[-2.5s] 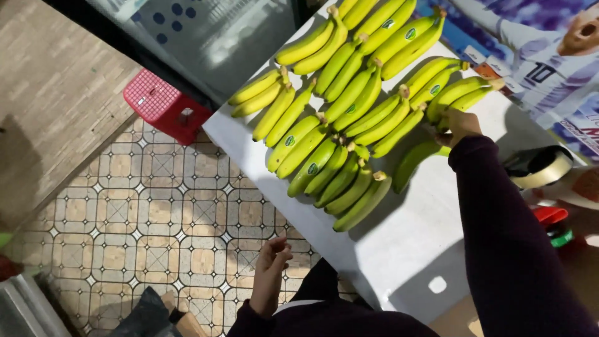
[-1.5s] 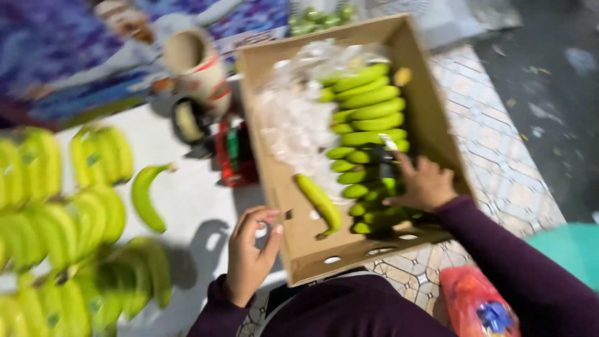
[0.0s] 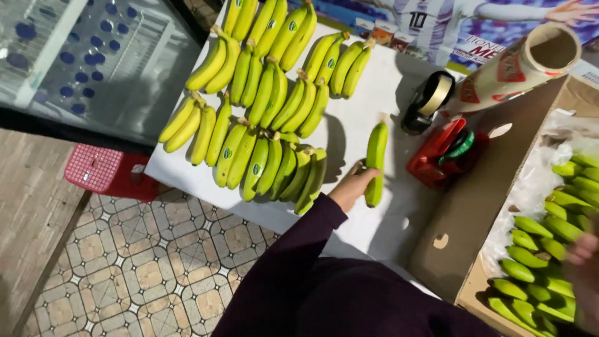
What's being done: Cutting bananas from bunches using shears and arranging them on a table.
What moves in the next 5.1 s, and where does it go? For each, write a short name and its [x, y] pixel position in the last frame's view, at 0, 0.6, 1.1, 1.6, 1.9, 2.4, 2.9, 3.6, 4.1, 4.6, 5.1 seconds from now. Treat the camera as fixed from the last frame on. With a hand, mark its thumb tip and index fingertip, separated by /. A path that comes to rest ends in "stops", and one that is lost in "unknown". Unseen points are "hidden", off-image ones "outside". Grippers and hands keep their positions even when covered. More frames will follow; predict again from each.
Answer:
green banana: [375, 161] [343, 179] [343, 147] [333, 132] [335, 127] stops
curved yellow-green banana: hidden [369, 164] [362, 138] [350, 127] [348, 123] [352, 131] [355, 135] [356, 123] stops
yellow banana: [318, 56] [318, 56] [318, 56] [318, 56] [318, 56] [318, 56] [321, 57] [328, 59] [322, 190] [297, 189] [312, 183]
banana with sticker: [330, 62] [330, 62] [330, 62] [330, 62] [330, 62] [330, 62] [330, 65] outside [377, 180] [392, 149] [365, 137]
left hand: [380, 169]/[367, 159] [361, 176]/[351, 168] [350, 177]/[334, 168] [310, 226]/[308, 219] [311, 227]/[312, 222] [328, 101]/[330, 94] [327, 42]/[329, 38] [335, 13]/outside [349, 146]/[348, 142] [288, 128]/[294, 127] [310, 135]/[309, 135]

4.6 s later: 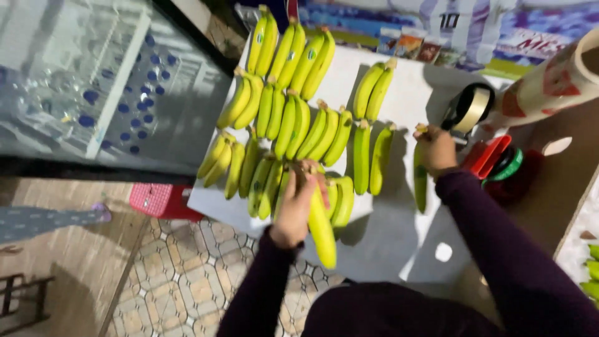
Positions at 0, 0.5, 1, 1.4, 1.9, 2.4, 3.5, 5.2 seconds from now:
green banana: [361, 157] [361, 157] [361, 157] [351, 166] [379, 210] [349, 165] [349, 54] [351, 74]
yellow banana: [320, 225] [336, 215] [340, 212] [329, 211] [352, 199] [322, 164] [334, 79] [337, 72]
banana with sticker: [421, 176] [394, 167] [389, 160] stops
left hand: [305, 169]/[312, 166] [329, 172]/[329, 169] [335, 177]/[337, 175] [318, 180]/[330, 173] [365, 169]/[356, 153] [323, 147]/[297, 127] [253, 258]/[240, 251] [264, 231]/[264, 216]
right hand: [412, 130]/[416, 128] [401, 143]/[403, 138] [369, 137]/[374, 118] [356, 151]/[360, 144] [347, 158]/[351, 136] [322, 168]/[319, 137] [346, 66]/[366, 60] [581, 244]/outside

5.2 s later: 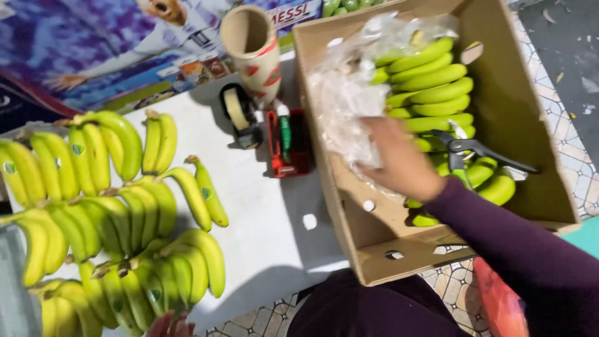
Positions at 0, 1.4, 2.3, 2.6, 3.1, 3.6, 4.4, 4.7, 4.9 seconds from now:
black and green shears: [463, 152] outside [561, 165] [581, 190] [554, 182] [528, 181] [554, 186] outside outside
green banana bunch: [473, 183] [471, 186] [377, 187] [389, 192] [377, 177] [367, 166] [412, 193] [409, 191] [410, 186]
small banana bunch with sticker: hidden [487, 214] [365, 125] stops
left hand: [165, 336]/[159, 320] [459, 206]/[467, 163] [362, 174]/[356, 133] [403, 171]/[372, 128] [403, 187]/[367, 167] [389, 176]/[342, 158] [434, 211]/[393, 169] [434, 205]/[380, 151] [435, 200]/[383, 148]
right hand: [356, 164]/[359, 120] outside [558, 198]/[485, 168] [592, 196]/[510, 196] [555, 196]/[483, 193] [527, 199]/[468, 189] [592, 226]/[489, 193] outside/[527, 215] outside/[517, 210]

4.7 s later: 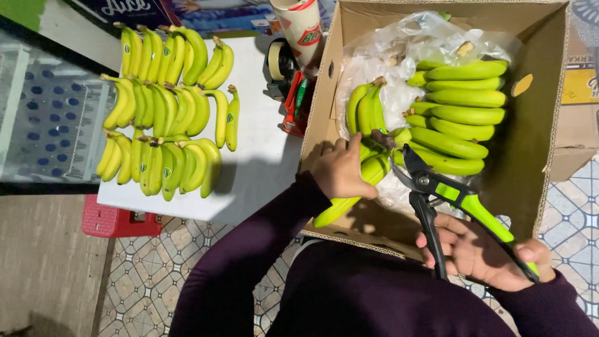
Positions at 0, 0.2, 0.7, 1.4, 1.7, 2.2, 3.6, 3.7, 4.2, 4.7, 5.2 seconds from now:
black and green shears: [432, 192] [426, 184] [422, 181] [421, 178] [417, 186] [414, 189] [444, 203] [444, 204] [436, 198] [436, 200] [452, 199]
green banana bunch: [360, 176] [364, 173] [367, 169] [367, 162] [367, 161] [368, 158] [365, 171] [366, 172] [367, 181] [371, 180] [363, 174]
left hand: [374, 197]/[358, 134] [378, 194]/[362, 132] [379, 194]/[367, 132] [374, 191]/[366, 132] [369, 187]/[366, 134] [371, 187]/[364, 132] [371, 197]/[384, 143] [370, 197]/[385, 143] [374, 194]/[387, 147] [381, 198]/[387, 148] [360, 199]/[391, 156]
right hand: [515, 259]/[425, 225] [512, 237]/[418, 217] [506, 231]/[416, 213] [494, 221]/[422, 212] [475, 232]/[421, 215] [458, 241]/[425, 216] [469, 273]/[472, 192] [471, 274]/[472, 192] [441, 249]/[464, 184] [445, 249]/[461, 192] [492, 248]/[475, 181]

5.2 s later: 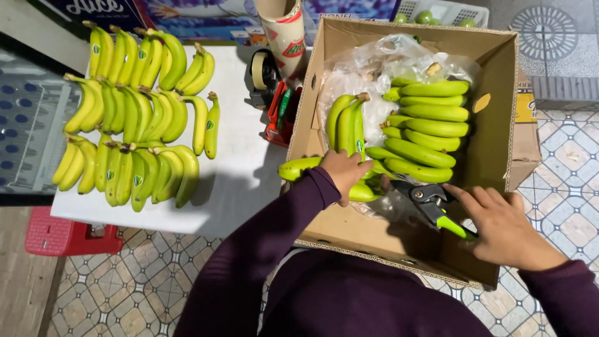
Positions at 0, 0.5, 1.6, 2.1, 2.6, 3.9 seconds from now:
black and green shears: [429, 201] [406, 203] [446, 186] [409, 215] [427, 229] [401, 228]
green banana bunch: [344, 180] [332, 182] [340, 185] [340, 196] [374, 180] [363, 173]
left hand: [342, 204]/[371, 162] [348, 188]/[363, 183] [343, 210]/[362, 162] [347, 214]/[357, 168] [383, 200]/[372, 153] [347, 140]/[375, 155]
right hand: [464, 247]/[447, 185] [443, 217]/[403, 175] [451, 224]/[479, 201] [407, 232]/[416, 189] [407, 168]/[425, 136] [392, 252]/[407, 200]

